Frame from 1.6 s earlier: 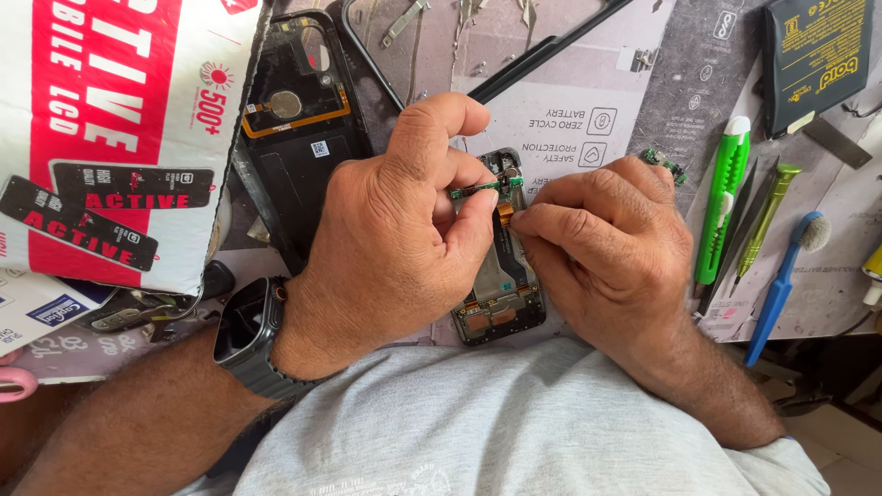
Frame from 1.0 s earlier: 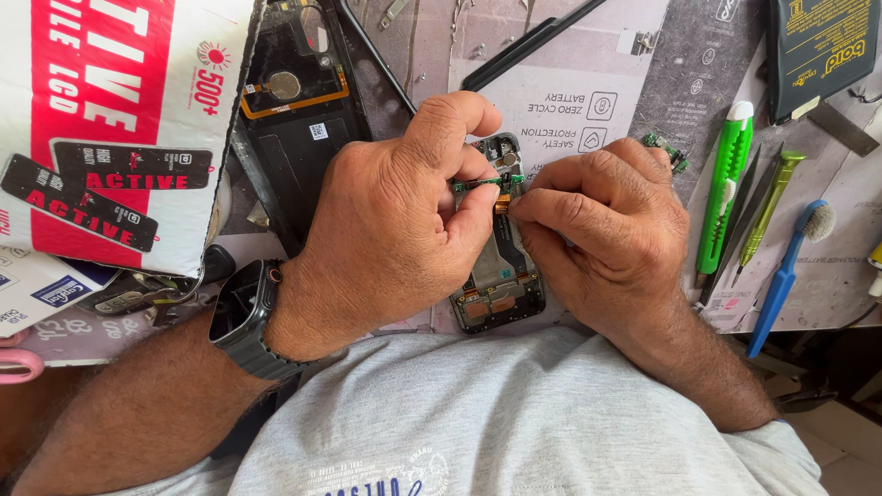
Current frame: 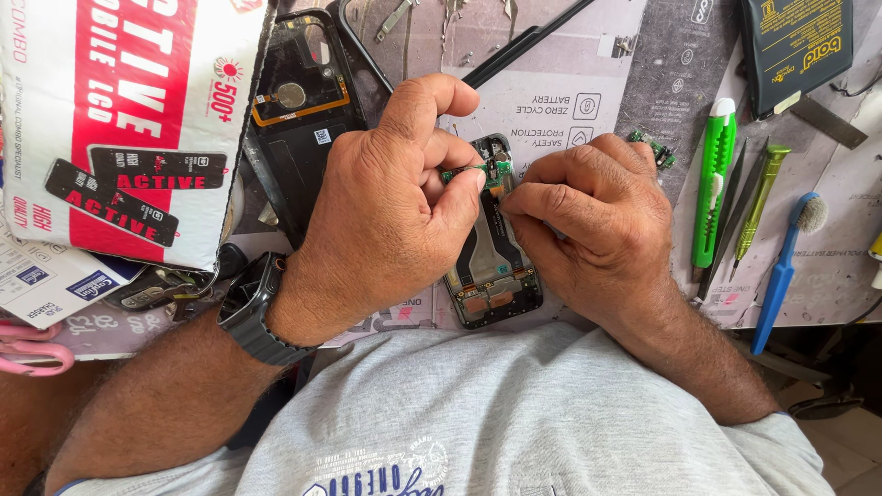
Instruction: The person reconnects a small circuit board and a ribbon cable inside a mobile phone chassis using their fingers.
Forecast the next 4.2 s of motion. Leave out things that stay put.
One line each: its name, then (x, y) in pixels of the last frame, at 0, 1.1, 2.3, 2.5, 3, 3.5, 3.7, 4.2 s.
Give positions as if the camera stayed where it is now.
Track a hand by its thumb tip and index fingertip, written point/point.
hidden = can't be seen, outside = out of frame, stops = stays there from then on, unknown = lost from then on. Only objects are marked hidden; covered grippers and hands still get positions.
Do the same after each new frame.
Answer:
small bright green circuit board: (475, 171) (500, 174) (486, 173) stops
small dark green circuit board with charging port: (650, 149) (650, 149) (566, 187) (557, 186) (568, 175) (563, 177) (557, 162) (558, 153)
left hand: (479, 174)/(469, 95) (498, 176)/(497, 104) (482, 179)/(476, 93) (474, 174)/(473, 98) (475, 173)/(473, 96) stops
right hand: (511, 211)/(511, 206) (716, 174)/(735, 158) (586, 208)/(614, 163) (578, 212)/(605, 165) (611, 199)/(611, 168) (628, 210)/(611, 165) (618, 198)/(603, 155) (613, 191)/(605, 147)

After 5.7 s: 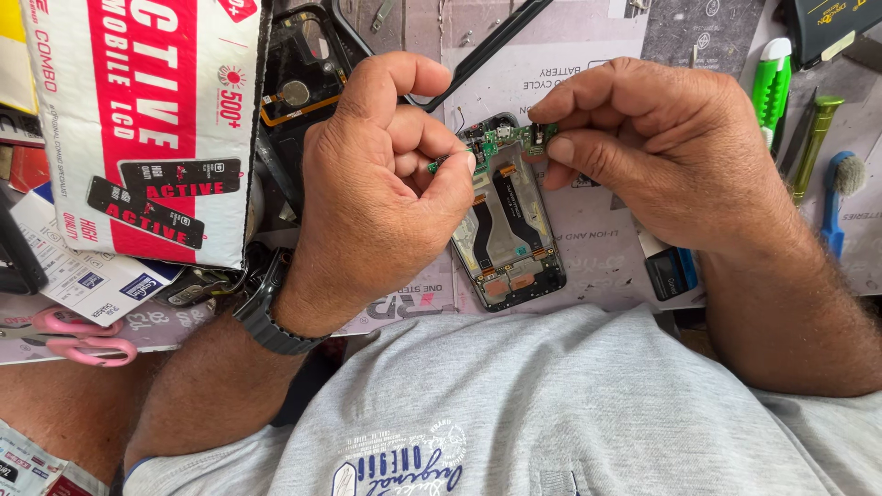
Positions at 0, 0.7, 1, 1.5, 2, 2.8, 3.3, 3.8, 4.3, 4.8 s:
left hand: (460, 152)/(440, 82) (459, 153)/(438, 83) (463, 163)/(433, 99) (465, 157)/(464, 133) (464, 156)/(460, 128) stops
right hand: (565, 136)/(544, 114) (559, 137)/(536, 113) (563, 140)/(543, 112) (556, 158)/(543, 125) (552, 155)/(535, 122) (549, 161)/(531, 127) stops

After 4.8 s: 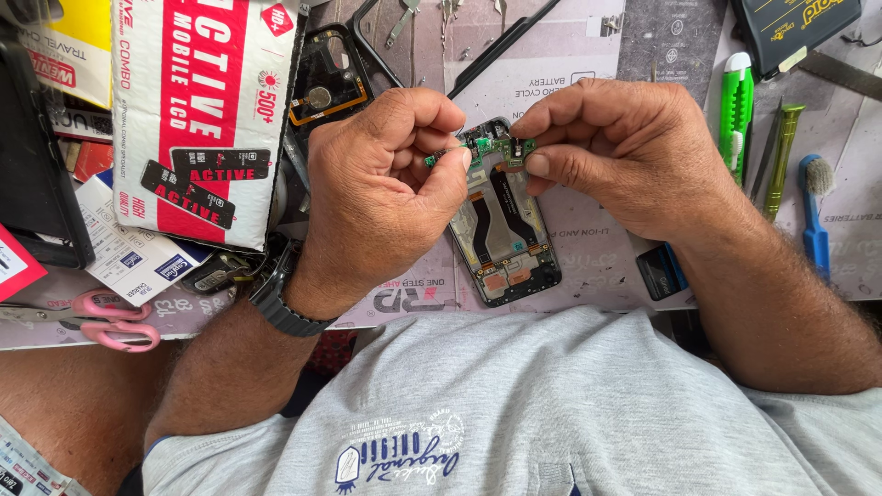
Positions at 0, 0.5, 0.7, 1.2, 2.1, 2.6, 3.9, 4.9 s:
small bright green circuit board: (459, 150) (460, 152) (462, 151) (460, 152) (458, 153) (460, 153) (479, 188) hidden
small dark green circuit board with charging port: (506, 145) (507, 147) (509, 146) (508, 147) (506, 148) (508, 148) (524, 117) (515, 129)
left hand: (461, 148)/(460, 122) (461, 148)/(460, 122) (463, 148)/(462, 122) (461, 150)/(460, 124) (461, 150)/(460, 124) (464, 150)/(460, 124) (475, 192)/(477, 178) (468, 195)/(471, 189)
right hand: (538, 158)/(525, 129) (540, 156)/(524, 131) (541, 157)/(524, 131) (542, 158)/(526, 133) (540, 158)/(524, 136) (541, 159)/(524, 136) (558, 124)/(557, 111) (542, 136)/(542, 113)

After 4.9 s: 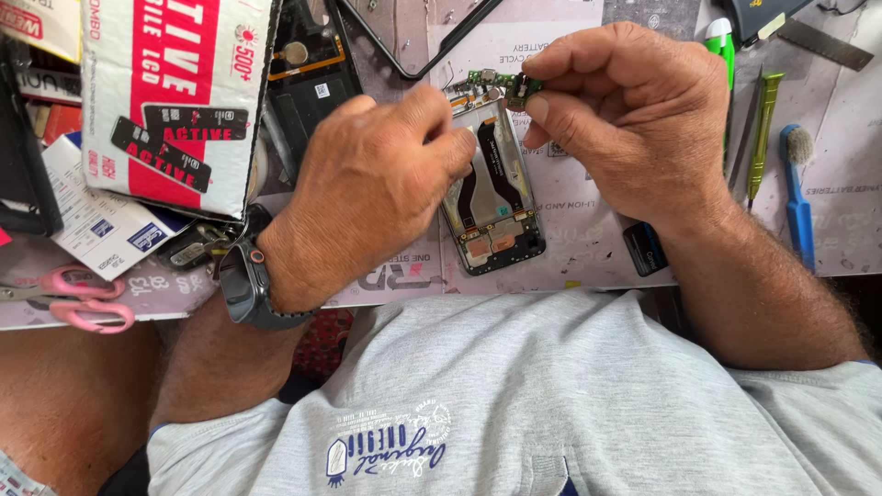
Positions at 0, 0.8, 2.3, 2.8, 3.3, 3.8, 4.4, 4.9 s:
small dark green circuit board with charging port: (503, 84) (487, 98) (476, 103) (477, 111) (477, 100) stops
left hand: (454, 158)/(457, 152) (475, 100)/(481, 76) (469, 93)/(486, 70) (463, 103)/(472, 104) (468, 92)/(468, 93) (474, 89)/(472, 93) (470, 96)/(471, 96) (473, 105)/(471, 102)
right hand: (532, 92)/(532, 65) (513, 109)/(507, 87) (496, 132)/(503, 116) (503, 130)/(512, 119) (499, 128)/(511, 116) (495, 126)/(516, 114) (493, 124)/(506, 109) (492, 124)/(512, 106)

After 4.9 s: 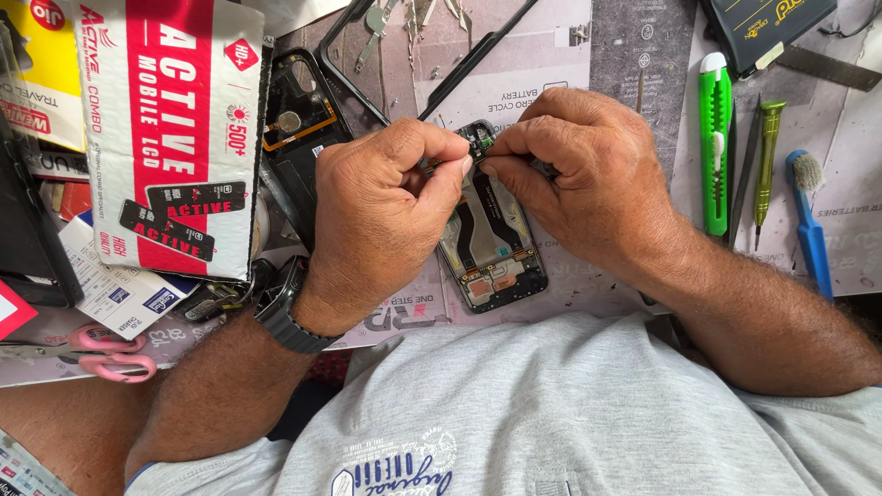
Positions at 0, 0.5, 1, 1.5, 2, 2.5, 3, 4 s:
small dark green circuit board with charging port: (470, 147) (476, 152) (478, 154) (470, 165) stops
left hand: (466, 156)/(463, 153) (464, 161)/(464, 157) (466, 160)/(464, 157) (470, 181)/(468, 161) (468, 168)/(452, 102) (471, 168)/(449, 95) (469, 164)/(447, 96) (469, 167)/(454, 118)
right hand: (487, 167)/(505, 150) (487, 167)/(505, 144) (490, 164)/(502, 147) (489, 168)/(498, 153) (492, 167)/(494, 140) (485, 169)/(492, 153) (487, 165)/(491, 149) (485, 167)/(489, 158)

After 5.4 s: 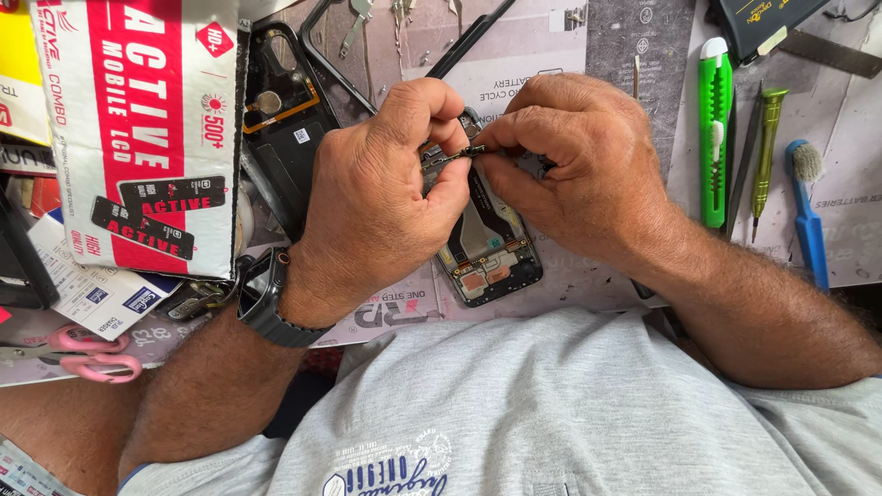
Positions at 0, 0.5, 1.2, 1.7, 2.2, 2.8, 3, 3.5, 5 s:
left hand: (465, 159)/(451, 113) (459, 155)/(451, 103) (459, 154)/(447, 101) (462, 164)/(447, 77) (465, 166)/(448, 71) (462, 153)/(423, 42) (460, 154)/(416, 45) (463, 154)/(432, 69) (447, 147)/(440, 80)
right hand: (485, 160)/(490, 144) (480, 161)/(494, 145) (479, 158)/(498, 145) (483, 155)/(487, 142) (483, 156)/(490, 149) (486, 150)/(491, 145) (486, 152)/(491, 145) (487, 150)/(489, 141) (716, 44)/(752, 18)

